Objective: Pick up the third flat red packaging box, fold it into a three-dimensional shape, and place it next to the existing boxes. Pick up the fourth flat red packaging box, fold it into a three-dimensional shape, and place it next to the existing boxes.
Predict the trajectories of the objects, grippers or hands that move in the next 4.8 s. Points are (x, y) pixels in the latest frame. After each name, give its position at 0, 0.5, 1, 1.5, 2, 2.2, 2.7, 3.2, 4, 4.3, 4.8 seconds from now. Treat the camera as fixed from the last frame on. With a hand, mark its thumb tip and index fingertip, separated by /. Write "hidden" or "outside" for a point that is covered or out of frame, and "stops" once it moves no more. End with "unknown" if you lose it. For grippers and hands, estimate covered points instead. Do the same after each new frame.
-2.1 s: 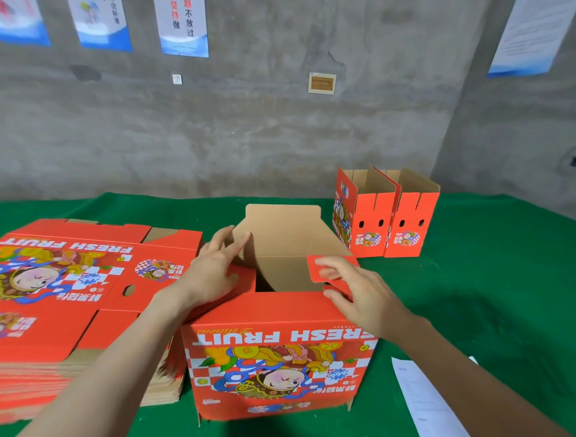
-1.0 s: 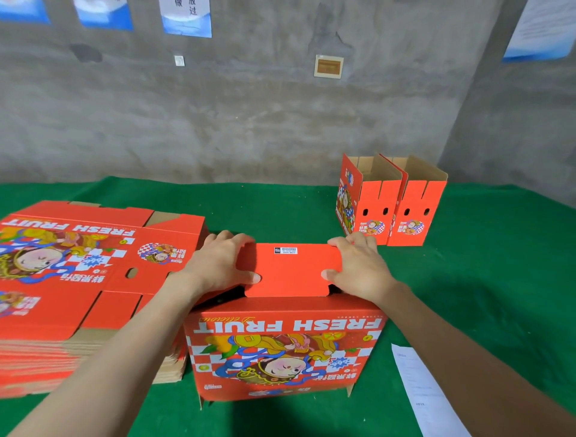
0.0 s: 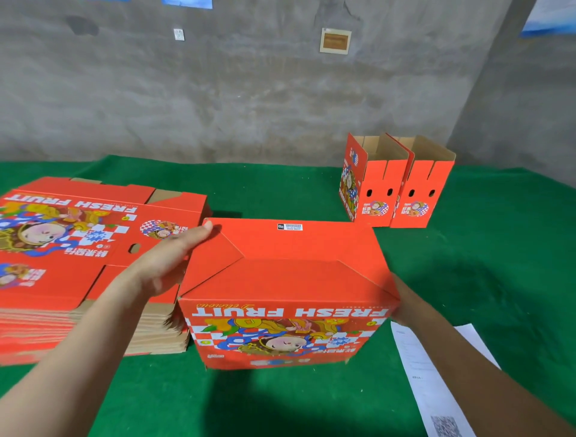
red fruit packaging box: (286, 294) (281, 257) (315, 238) (313, 238) (315, 206) (318, 190) (329, 177) (353, 174) (356, 166) stops
red fruit packaging box: (88, 241) (88, 241) (88, 241) (88, 241) (88, 241) (88, 241) (88, 241) (88, 241) (88, 241) (79, 250) (144, 275)
red fruit packaging box: (373, 180) (373, 180) (373, 180) (373, 180) (373, 180) (373, 180) (373, 180) (393, 174) (400, 173) stops
red fruit packaging box: (423, 182) (423, 182) (423, 182) (423, 182) (423, 182) (423, 182) (423, 182) (431, 180) (438, 183) stops
left hand: (212, 221)/(227, 231) (196, 222)/(203, 216) (265, 236)/(261, 225) (289, 229)/(290, 199) (296, 206)/(301, 192) (285, 203)/(286, 182) (216, 216)/(211, 205) (207, 210)/(209, 208) (166, 226)/(152, 207) (150, 254)/(135, 233) (176, 273)/(171, 250)
right hand: (362, 270)/(356, 281) (363, 232)/(353, 228) (320, 278)/(335, 245) (320, 307)/(303, 274) (318, 288)/(300, 249) (320, 263)/(306, 230) (333, 228)/(320, 198) (355, 214)/(346, 191) (227, 258)/(228, 254) (200, 249)/(194, 255) (249, 267)/(249, 270)

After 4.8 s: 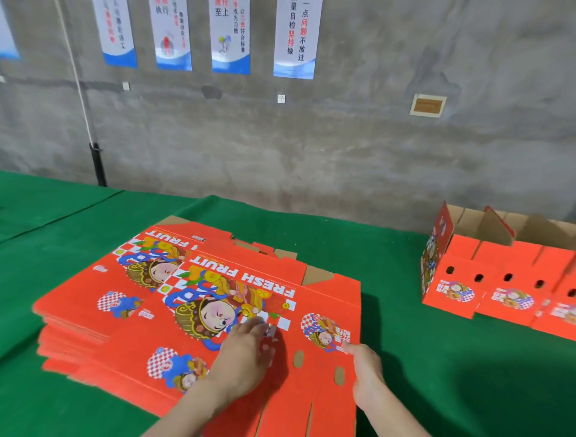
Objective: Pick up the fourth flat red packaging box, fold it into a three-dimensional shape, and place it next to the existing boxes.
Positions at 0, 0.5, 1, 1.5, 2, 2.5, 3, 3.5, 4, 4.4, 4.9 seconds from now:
red fruit packaging box: (239, 333) (368, 377) (399, 406) (411, 435) outside outside outside (446, 425) (438, 420) (436, 416) (421, 415)
left hand: (271, 342)/(268, 313) (271, 270)/(274, 266) (303, 304)/(312, 290) (295, 295)/(319, 318) (308, 345)/(295, 357) (353, 358)/(361, 340) (332, 316)/(303, 275) (329, 313)/(301, 267) (352, 339)/(329, 266) (356, 345)/(375, 269) (351, 324)/(373, 279)
right hand: (341, 349)/(341, 353) (516, 387)/(500, 398) (514, 367)/(518, 335) (493, 369)/(492, 369) (521, 393)/(528, 392) (559, 379)/outside outside (554, 369)/(574, 413) (536, 388)/(569, 331) (506, 381)/(461, 311) (500, 381)/(473, 313)

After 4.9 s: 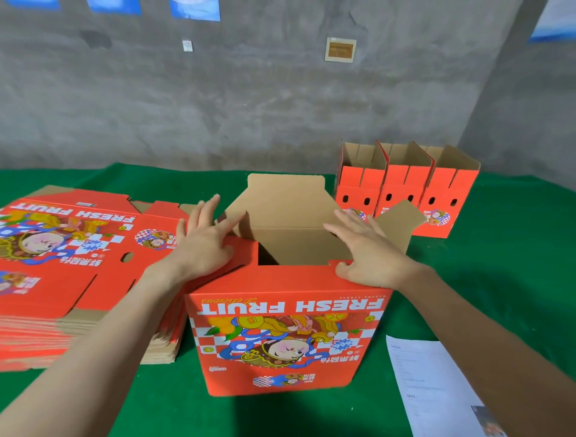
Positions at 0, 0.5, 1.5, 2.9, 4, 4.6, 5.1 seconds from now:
red fruit packaging box: (284, 302) (289, 299) (289, 312) (287, 315) (306, 245) (297, 236) (294, 194)
left hand: (226, 247)/(243, 206) (226, 244)/(243, 206) (255, 251)/(246, 232) (228, 236)/(218, 251) (266, 271)/(269, 244) (289, 230)/(287, 214) (278, 202)/(278, 187)
right hand: (337, 262)/(321, 217) (366, 251)/(357, 219) (349, 248)/(351, 253) (368, 277)/(367, 289) (325, 307)/(334, 279) (307, 316)/(294, 287) (310, 257)/(293, 230)

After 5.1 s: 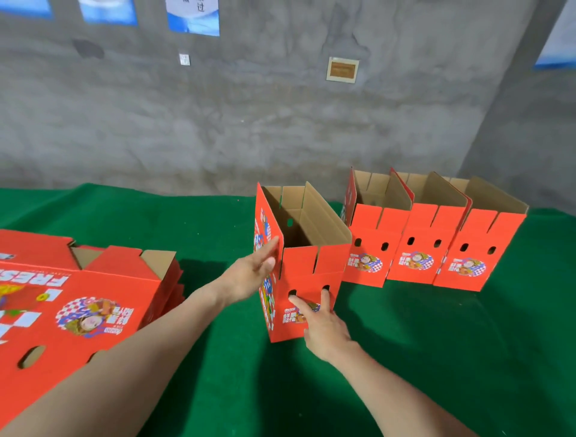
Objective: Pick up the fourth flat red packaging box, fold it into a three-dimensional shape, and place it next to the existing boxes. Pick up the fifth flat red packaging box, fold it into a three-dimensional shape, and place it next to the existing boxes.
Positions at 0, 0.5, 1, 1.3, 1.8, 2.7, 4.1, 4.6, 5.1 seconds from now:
red fruit packaging box: (299, 263) (310, 219) (353, 224) (375, 226) (380, 226) (457, 267) stops
red fruit packaging box: (54, 315) (54, 315) (54, 315) (54, 315) (54, 315) (54, 315) (190, 271) (283, 284) (256, 390)
left hand: (274, 259)/(274, 236) (178, 281)/(175, 265) (184, 279)/(179, 264) (189, 282)/(180, 265) (192, 285)/(182, 267) (156, 275)/(155, 246) (181, 394)/(158, 304) (280, 418)/(273, 333) (93, 424)/(132, 393)
right hand: (315, 329)/(292, 290) (310, 266)/(309, 243) (348, 257)/(355, 249) (372, 259)/(375, 248) (374, 258)/(380, 245) (272, 311)/(266, 304) (292, 341)/(298, 318) outside (342, 340)/(354, 282)

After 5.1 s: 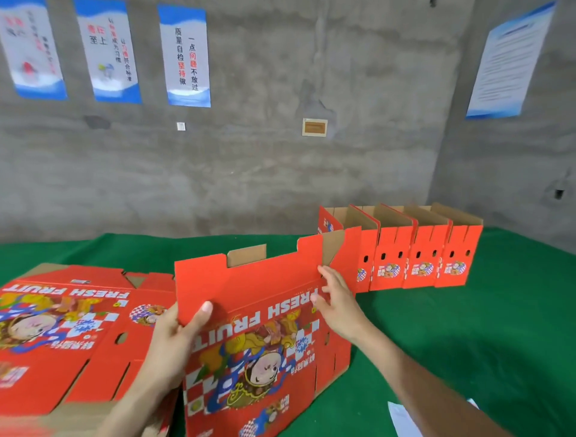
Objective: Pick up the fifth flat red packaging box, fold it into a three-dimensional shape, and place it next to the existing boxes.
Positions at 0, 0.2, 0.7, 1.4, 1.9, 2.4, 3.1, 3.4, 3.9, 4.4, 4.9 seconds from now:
red fruit packaging box: (265, 338) (270, 339) (270, 362) (279, 383) (279, 360) (286, 361) (284, 360) (283, 360) (280, 364) (281, 361) (281, 376)
left hand: (209, 304)/(216, 302) (213, 295)/(217, 293) (203, 305)/(208, 300) (165, 363)/(187, 372) (180, 333)/(197, 330) (200, 307)/(183, 303) (216, 324)/(191, 278) (223, 325)/(215, 258) (227, 297)/(242, 267) (230, 304)/(244, 260) (241, 293)/(239, 310)
right hand: (311, 294)/(316, 265) (319, 275)/(325, 251) (314, 291)/(315, 282) (333, 316)/(336, 321) (350, 312)/(384, 339) (348, 301)/(348, 318) (347, 316)/(311, 285) (349, 317)/(312, 286) (349, 320)/(312, 287) (341, 320)/(323, 279) (343, 322)/(334, 314)

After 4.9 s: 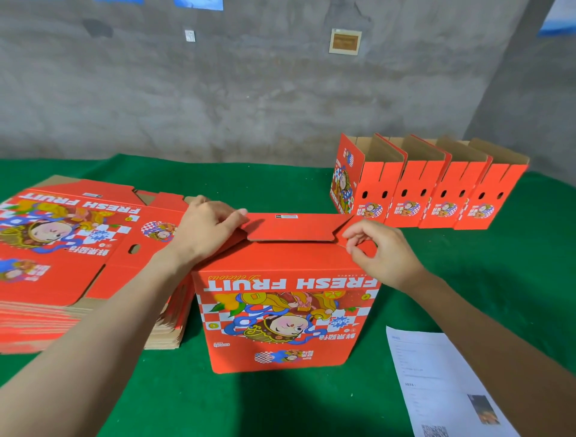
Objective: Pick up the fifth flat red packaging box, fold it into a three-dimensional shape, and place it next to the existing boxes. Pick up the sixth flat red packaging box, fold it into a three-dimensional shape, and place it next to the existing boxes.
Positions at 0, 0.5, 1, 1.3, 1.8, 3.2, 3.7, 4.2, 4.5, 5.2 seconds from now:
red fruit packaging box: (284, 293) (286, 292) (286, 293) (286, 293) (284, 294) (325, 244) (311, 242) (314, 203) (324, 190) (335, 179)
left hand: (246, 211)/(244, 228) (259, 241)/(245, 212) (260, 248)/(241, 214) (259, 234)/(245, 211) (206, 230)/(223, 244) (256, 250)/(258, 237) (292, 236)/(301, 224) (290, 204)/(295, 179) (224, 223)/(217, 206) (209, 221)/(213, 214)
right hand: (353, 248)/(344, 240) (323, 236)/(330, 210) (322, 241)/(330, 211) (325, 232)/(329, 211) (363, 264)/(359, 275) (331, 288)/(329, 262) (306, 320)/(307, 278) (315, 259)/(305, 226) (324, 236)/(314, 205) (330, 219)/(329, 193)

